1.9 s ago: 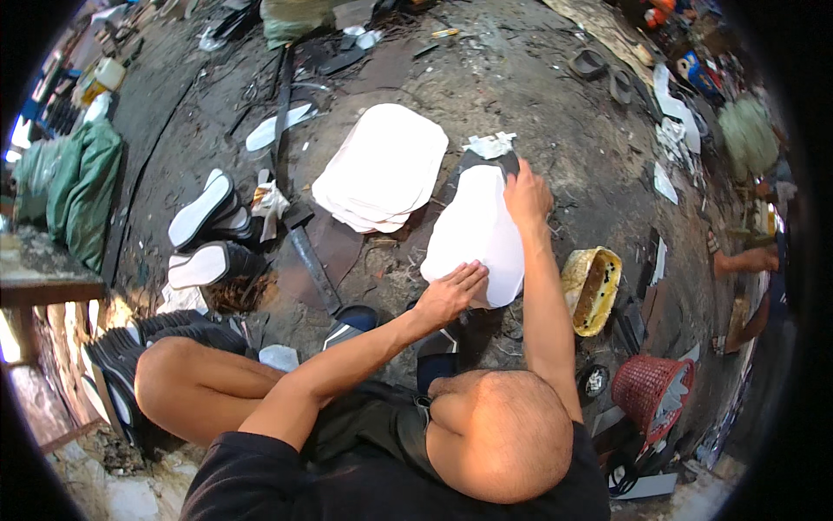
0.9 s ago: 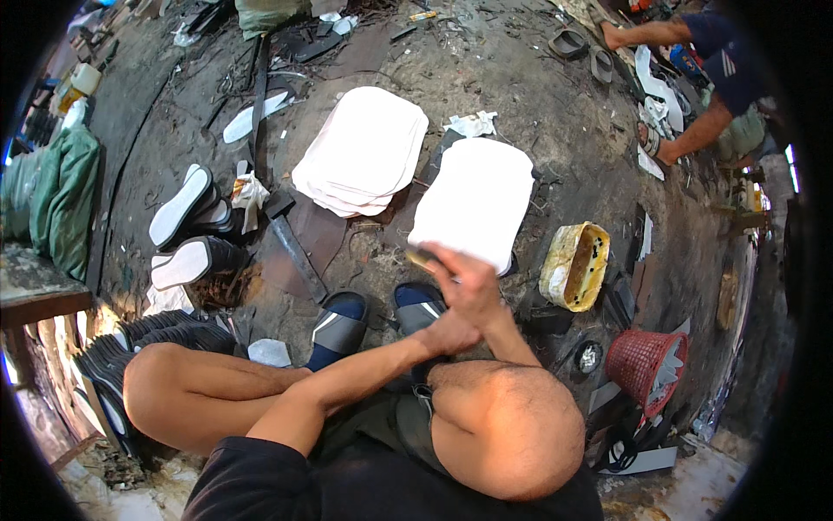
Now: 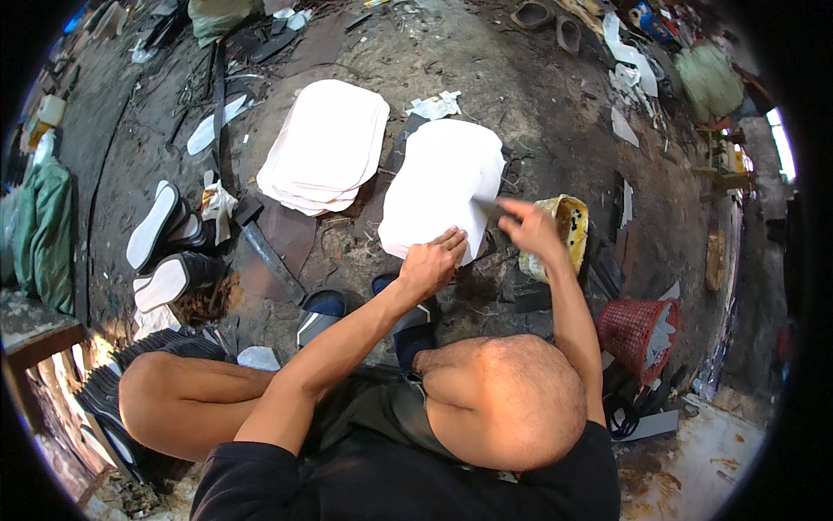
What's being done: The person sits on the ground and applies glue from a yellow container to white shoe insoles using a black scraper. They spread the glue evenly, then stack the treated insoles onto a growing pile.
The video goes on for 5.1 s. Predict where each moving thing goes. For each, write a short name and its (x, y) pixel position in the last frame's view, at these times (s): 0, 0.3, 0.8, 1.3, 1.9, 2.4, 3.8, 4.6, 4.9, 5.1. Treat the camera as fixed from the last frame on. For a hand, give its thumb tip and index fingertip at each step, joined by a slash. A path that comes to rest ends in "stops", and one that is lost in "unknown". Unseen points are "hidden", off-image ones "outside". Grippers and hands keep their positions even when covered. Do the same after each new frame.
black glue scraper: (492, 208) (484, 195) (438, 257) (474, 137) (487, 208) (549, 243) (629, 252) (421, 123) (430, 128) (428, 149)
white insole sheet: (440, 190) (440, 190) (440, 190) (440, 190) (442, 195) (446, 177) (330, 139) stops
left hand: (449, 258)/(462, 239) (445, 246)/(461, 222) (376, 225)/(378, 204) (432, 278)/(447, 235) (396, 217)/(400, 191) (434, 178)/(432, 169) (411, 257)/(430, 233) (424, 260)/(443, 237) (423, 253)/(444, 225) (424, 251)/(447, 222)
right hand: (504, 217)/(498, 198) (491, 207)/(491, 186) (463, 258)/(461, 239) (477, 153)/(468, 134) (489, 238)/(490, 216) (550, 249)/(557, 235) (632, 262)/(631, 244) (434, 134)/(431, 120) (442, 153)/(428, 139) (445, 154)/(432, 143)

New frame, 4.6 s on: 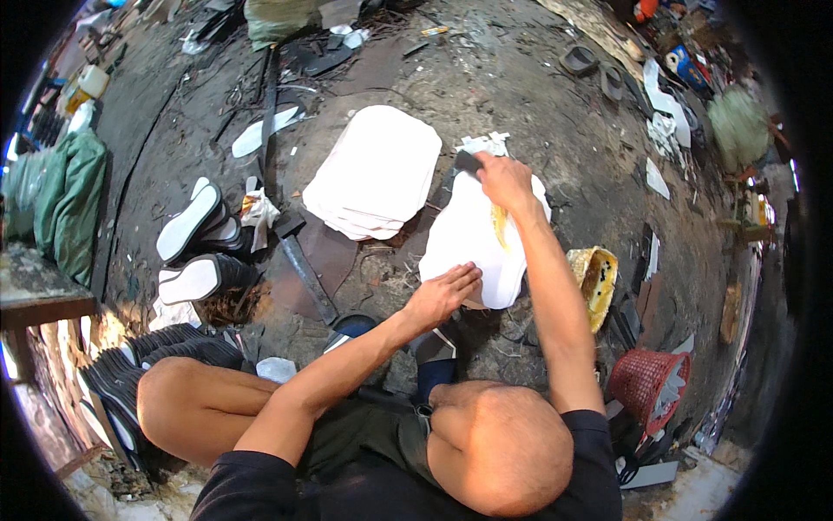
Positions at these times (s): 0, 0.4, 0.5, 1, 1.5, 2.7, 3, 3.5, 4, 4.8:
black glue scraper: (469, 163) (477, 169) (473, 189) (486, 245) (473, 192) (482, 252) (481, 290) (518, 284) (529, 210) (465, 199)
white insole sheet: (482, 237) (482, 237) (482, 237) (482, 237) (482, 237) (482, 237) (482, 233) (370, 153) (377, 165) (377, 165)
left hand: (457, 296)/(479, 276) (457, 290)/(480, 264) (458, 288)/(484, 263) (484, 327)/(498, 309) (477, 304)/(492, 286) (436, 259)/(435, 246) (437, 232)/(429, 218) (330, 170)/(313, 149) (462, 297)/(478, 279) (456, 292)/(482, 269)
right hand: (480, 174)/(478, 160) (487, 194)/(475, 180) (489, 196)/(477, 183) (503, 267)/(497, 246) (489, 200)/(473, 204) (493, 262)/(482, 246) (488, 304)/(470, 287) (530, 307)/(533, 283) (531, 214)/(542, 203) (485, 207)/(470, 193)

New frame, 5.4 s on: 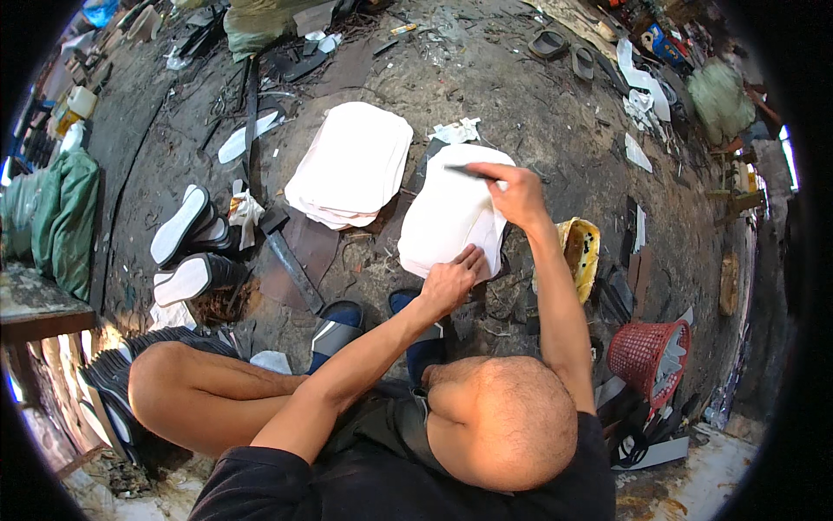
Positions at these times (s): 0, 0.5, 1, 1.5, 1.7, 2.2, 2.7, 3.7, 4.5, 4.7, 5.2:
black glue scraper: (471, 172) (502, 187) (504, 170) (444, 228) (454, 265) (474, 271) (503, 187) (409, 245) (475, 181) (518, 201) (471, 198)
white insole sheet: (454, 211) (454, 211) (454, 211) (454, 209) (461, 213) (372, 148) (357, 158) stops
left hand: (465, 280)/(482, 257) (464, 284)/(481, 264) (461, 269)/(478, 246) (394, 224)/(388, 203) (411, 224)/(407, 205) (336, 169)/(320, 148) (445, 280)/(461, 256) (473, 322)/(485, 297) (459, 282)/(476, 266) (456, 278)/(475, 264) (452, 273)/(468, 254)
right hand: (488, 182)/(473, 169) (521, 194)/(505, 186) (511, 194)/(507, 176) (458, 235)/(446, 221) (463, 277)/(444, 259) (492, 292)/(484, 265) (505, 199)/(517, 183) (415, 253)/(402, 240) (488, 193)/(470, 194) (525, 211)/(520, 195) (470, 206)/(467, 190)

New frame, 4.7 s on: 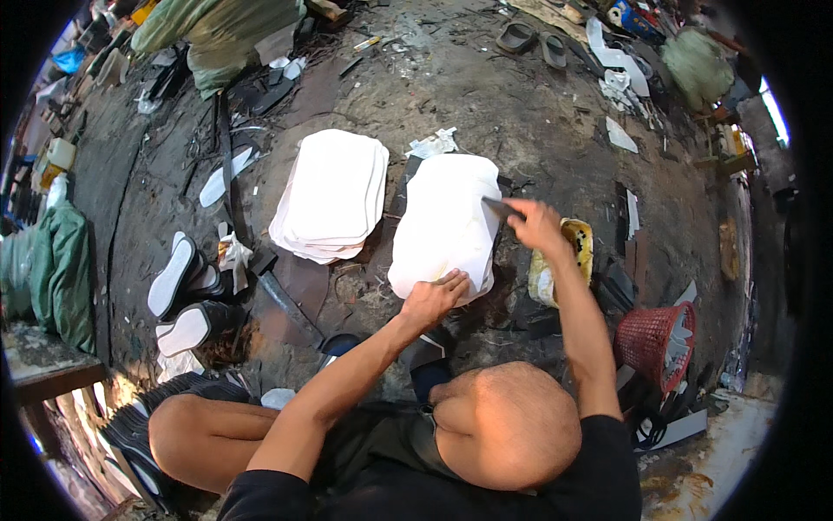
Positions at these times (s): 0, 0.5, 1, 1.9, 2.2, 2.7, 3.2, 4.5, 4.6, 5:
black glue scraper: (501, 208) (454, 213) (443, 264) (524, 317) (615, 280) (603, 281) (641, 216) (413, 258) (412, 287) (467, 200)
white insole sheet: (444, 227) (444, 227) (445, 226) (334, 166) (334, 188) stops
left hand: (449, 295)/(466, 278) (444, 290)/(457, 269) (396, 273)/(387, 257) (312, 200)/(287, 195) (306, 230)/(286, 218) (401, 258)/(394, 243) (428, 294)/(441, 272) (465, 325)/(476, 300) (484, 342)/(491, 328) (468, 293)/(478, 268)
right hand: (510, 218)/(503, 202) (453, 221)/(448, 205) (464, 272)/(445, 259) (530, 332)/(534, 308) (615, 290)/(631, 274) (610, 283)/(621, 263) (651, 228)/(662, 208) (428, 261)/(408, 253) (425, 296)/(406, 289) (485, 206)/(470, 193)

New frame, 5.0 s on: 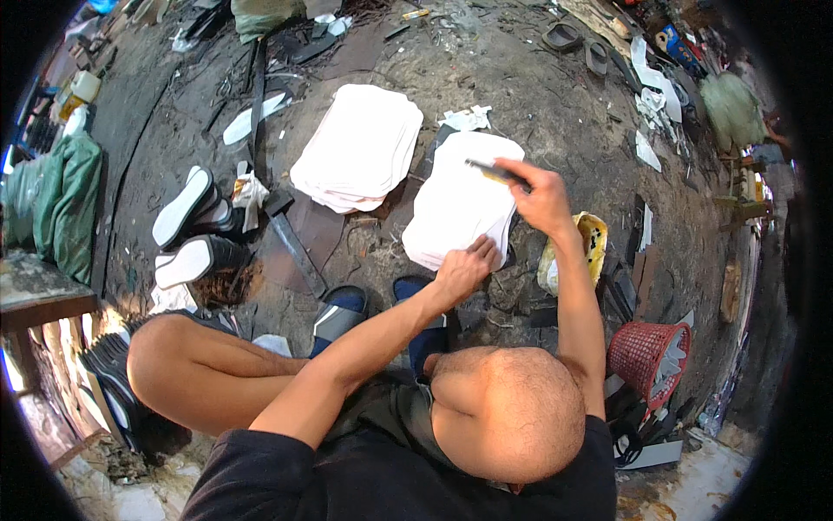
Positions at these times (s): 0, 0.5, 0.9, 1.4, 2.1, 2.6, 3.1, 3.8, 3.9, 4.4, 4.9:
black glue scraper: (496, 172) (488, 176) (532, 212) (478, 195) (559, 257) (600, 241) (611, 249) (466, 141) (448, 139) (457, 163) (436, 249)
white insole sheet: (463, 199) (463, 199) (463, 199) (463, 199) (466, 206) (470, 189) (367, 105) (365, 139) stops
left hand: (479, 268)/(493, 246) (470, 276)/(484, 260) (475, 268)/(492, 252) (419, 238)/(408, 216) (432, 245)/(434, 212) (472, 218)/(469, 213) (362, 150)/(364, 143) (441, 274)/(461, 251) (440, 274)/(459, 251) (439, 268)/(467, 234) (473, 319)/(486, 307)
right hand: (513, 181)/(500, 165) (505, 174)/(488, 172) (540, 222)/(542, 201) (490, 203)/(479, 191) (562, 267)/(566, 243) (611, 245)/(614, 232) (618, 251)/(623, 234) (475, 152)/(474, 135) (450, 162)/(442, 149) (464, 171)/(454, 157) (443, 252)/(441, 232)

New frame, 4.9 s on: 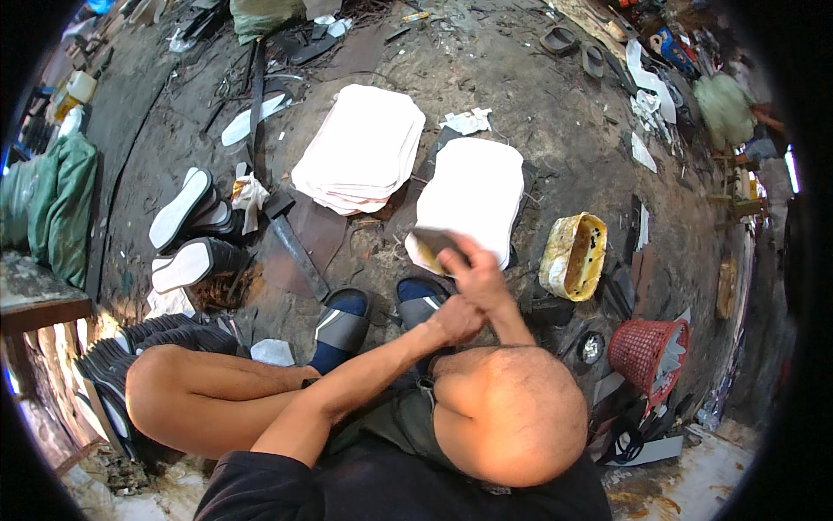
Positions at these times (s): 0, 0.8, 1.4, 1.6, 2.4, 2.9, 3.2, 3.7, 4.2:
black glue scraper: (439, 247) (516, 182) (494, 154) (486, 182) (514, 259) (469, 184) (486, 130) (482, 159) (511, 142)
white insole sheet: (467, 203) (467, 203) (467, 203) (467, 203) (366, 111) (360, 137) stops
left hand: (474, 318)/(487, 306) (466, 274)/(480, 262) (462, 257)/(485, 238) (436, 227)/(443, 207) (333, 145)/(310, 129) (464, 278)/(465, 245) (409, 256)/(426, 267) (418, 218)/(446, 229) (450, 263)/(467, 234)
right hand: (445, 250)/(443, 231) (515, 196)/(507, 182) (504, 177)/(486, 159) (493, 189)/(478, 171) (528, 276)/(522, 253) (460, 198)/(449, 184) (483, 111)/(484, 122) (479, 139)/(476, 143) (510, 150)/(520, 145)

